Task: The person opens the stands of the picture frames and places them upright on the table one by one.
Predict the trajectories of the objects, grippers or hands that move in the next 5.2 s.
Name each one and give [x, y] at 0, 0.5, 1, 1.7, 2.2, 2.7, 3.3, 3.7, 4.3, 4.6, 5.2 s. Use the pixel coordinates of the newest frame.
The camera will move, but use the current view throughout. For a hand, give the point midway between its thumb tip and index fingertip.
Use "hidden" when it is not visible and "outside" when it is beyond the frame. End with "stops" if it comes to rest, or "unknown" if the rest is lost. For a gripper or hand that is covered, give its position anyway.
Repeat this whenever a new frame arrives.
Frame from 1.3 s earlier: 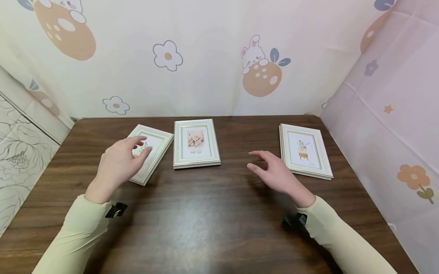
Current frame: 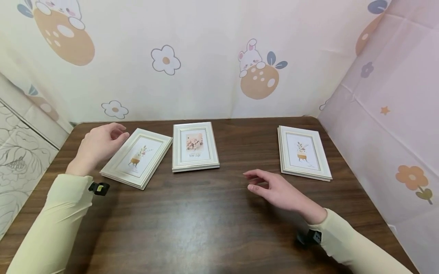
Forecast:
left hand: [131, 131] [131, 132] [136, 132] [135, 134] [138, 135] [137, 134] [131, 129] [131, 122] [129, 116] [125, 116] [120, 115]
right hand: [252, 181] [250, 188] [250, 191] [261, 170] [272, 159] [274, 159] [278, 156] [282, 154] [285, 155] [286, 156] [279, 163]

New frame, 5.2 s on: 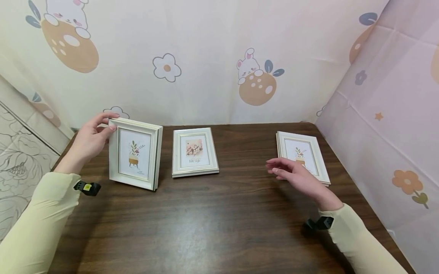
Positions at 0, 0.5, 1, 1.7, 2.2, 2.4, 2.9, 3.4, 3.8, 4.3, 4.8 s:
white picture frame with plant print: [134, 154] [137, 153] [143, 154] [153, 157] [164, 164] [167, 166] [168, 170] [170, 170] [173, 170] [173, 171] [169, 172]
left hand: [122, 120] [119, 120] [122, 120] [130, 118] [147, 122] [153, 123] [158, 125] [161, 124] stops
right hand: [277, 167] [274, 169] [270, 172] [263, 175] [251, 180] [247, 181] [231, 180] [210, 179] [201, 180] stops

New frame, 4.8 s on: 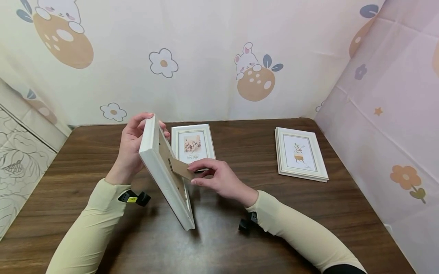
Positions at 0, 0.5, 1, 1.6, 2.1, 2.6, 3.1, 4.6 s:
white picture frame with plant print: [167, 170] [164, 171] [162, 172] [166, 169] [158, 167] [144, 164] [134, 155] [121, 133]
left hand: [160, 122] [159, 123] [158, 125] [158, 123] [143, 124] [122, 126] [104, 122] [89, 114]
right hand: [196, 177] [203, 175] [204, 175] [211, 171] [234, 169] [253, 168] [258, 176] [272, 156]

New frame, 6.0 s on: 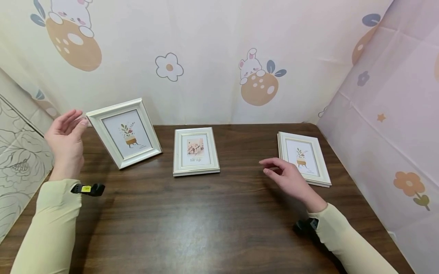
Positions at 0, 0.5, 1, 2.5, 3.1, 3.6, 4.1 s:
left hand: [86, 115] [89, 115] [150, 126] [185, 131] [184, 131] [188, 130] [191, 129]
right hand: [269, 168] [260, 177] [255, 186] [257, 180] [266, 170] [271, 166] [274, 164]

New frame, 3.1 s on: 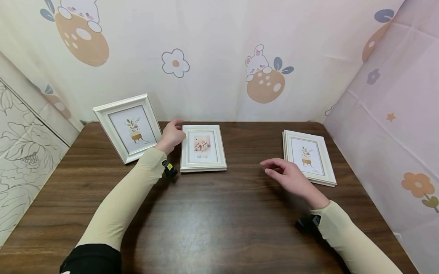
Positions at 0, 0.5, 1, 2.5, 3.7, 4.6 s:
white picture frame with pink bouquet print: [202, 147] [205, 149] [206, 151] [203, 151] [203, 155] [202, 157]
left hand: [189, 128] [193, 127] [196, 125] [190, 123] [188, 119] [189, 115]
right hand: [270, 168] [276, 165] [279, 162] [263, 183] [272, 163] [264, 151]

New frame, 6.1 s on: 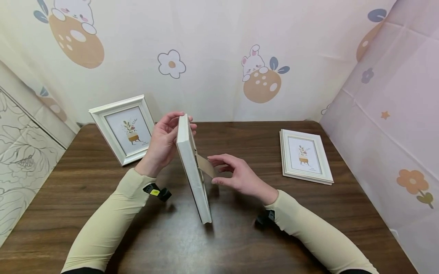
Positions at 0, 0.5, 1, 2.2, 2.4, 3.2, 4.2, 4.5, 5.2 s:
white picture frame with pink bouquet print: [194, 167] [195, 167] [193, 170] [192, 172] [193, 172] [195, 162] [201, 144] [204, 139] [200, 133]
left hand: [190, 118] [190, 119] [191, 120] [195, 127] [193, 126] [183, 120] [182, 115] [184, 113] [182, 108]
right hand: [216, 171] [221, 171] [227, 171] [233, 171] [231, 171] [243, 170] [252, 186] [253, 186] [257, 185]

